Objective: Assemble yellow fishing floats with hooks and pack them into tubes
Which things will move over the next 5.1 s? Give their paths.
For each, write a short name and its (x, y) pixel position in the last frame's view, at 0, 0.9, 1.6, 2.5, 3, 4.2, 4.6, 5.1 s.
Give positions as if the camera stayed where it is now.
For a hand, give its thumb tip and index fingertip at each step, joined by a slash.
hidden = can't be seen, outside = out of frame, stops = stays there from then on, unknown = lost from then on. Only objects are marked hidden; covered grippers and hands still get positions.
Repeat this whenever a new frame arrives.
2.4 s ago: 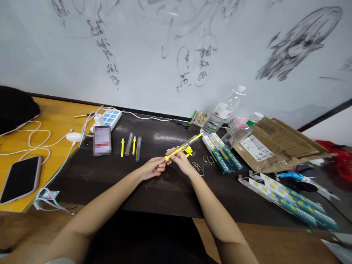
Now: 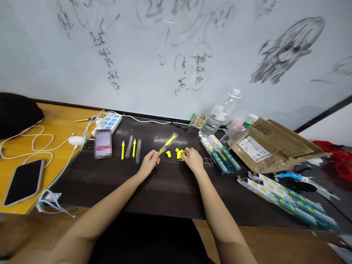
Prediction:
yellow fishing float with clear tube: (166, 145) (169, 155) (165, 155) (161, 156) (162, 156) (166, 154) (166, 154) (161, 150)
left hand: (158, 151)/(157, 160) (162, 155)/(158, 159) (157, 154)/(154, 155) (149, 157)/(150, 153) (148, 157)/(149, 153) (156, 150)/(155, 157) (156, 150)/(154, 157) (154, 149)/(152, 154)
right hand: (185, 154)/(184, 155) (183, 153)/(181, 155) (186, 156)/(183, 154) (183, 153)/(183, 152) (181, 153)/(182, 152) (177, 153)/(177, 152) (178, 153)/(178, 148) (199, 149)/(200, 146)

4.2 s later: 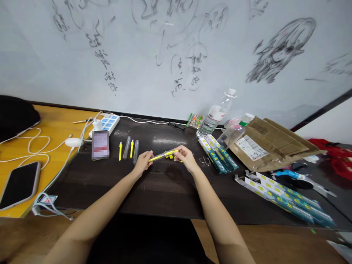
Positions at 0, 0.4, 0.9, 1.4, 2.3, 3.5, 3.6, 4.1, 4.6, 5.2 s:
small yellow plastic collar: hidden hidden hidden (184, 149) (180, 151) (176, 154) (176, 154) (177, 154) (178, 154) (180, 151)
left hand: (154, 151)/(152, 158) (154, 151)/(152, 157) (151, 149)/(149, 155) (154, 151)/(151, 157) (155, 152)/(152, 159) (154, 153)/(153, 159) (154, 153)/(153, 159) (156, 154)/(154, 159) (162, 162)/(161, 160) (161, 159)/(162, 158)
right hand: (174, 153)/(175, 152) (175, 153)/(175, 148) (197, 149)/(198, 146) (186, 152)/(184, 147) (182, 152)/(182, 148) (179, 155)/(177, 152) (179, 154)/(178, 153) (179, 153)/(179, 154) (181, 151)/(181, 154) (183, 152)/(181, 149)

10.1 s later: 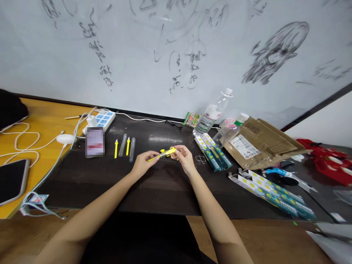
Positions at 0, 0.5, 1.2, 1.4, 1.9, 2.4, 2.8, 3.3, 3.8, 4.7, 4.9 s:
yellow fishing float with clear tube: (162, 155) (157, 149) (158, 153) (160, 154) (161, 152) (160, 153) (161, 155) stops
small yellow plastic collar: (173, 150) (168, 144) (170, 147) (172, 149) (173, 149) (172, 149) (173, 152) stops

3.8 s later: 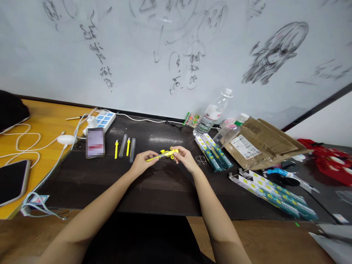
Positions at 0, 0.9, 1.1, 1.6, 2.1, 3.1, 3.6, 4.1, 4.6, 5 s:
left hand: (158, 160)/(158, 156) (158, 160)/(158, 156) (158, 160)/(159, 156) (158, 161)/(159, 156) (158, 161)/(159, 157) (159, 161)/(159, 157) (158, 161)/(159, 157) (158, 160)/(159, 156) (150, 148)/(156, 149) (144, 145)/(151, 148)
right hand: (174, 153)/(171, 150) (178, 151)/(177, 151) (178, 150)/(178, 152) (178, 149)/(179, 154) (178, 149)/(179, 157) (178, 149)/(179, 157) (179, 147)/(179, 157) (174, 154)/(174, 151) stops

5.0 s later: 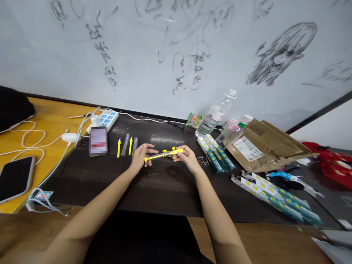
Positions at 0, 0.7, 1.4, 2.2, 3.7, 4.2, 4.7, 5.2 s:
left hand: (147, 144)/(153, 147) (142, 142)/(148, 140) (151, 149)/(150, 148) (151, 147)/(147, 148) stops

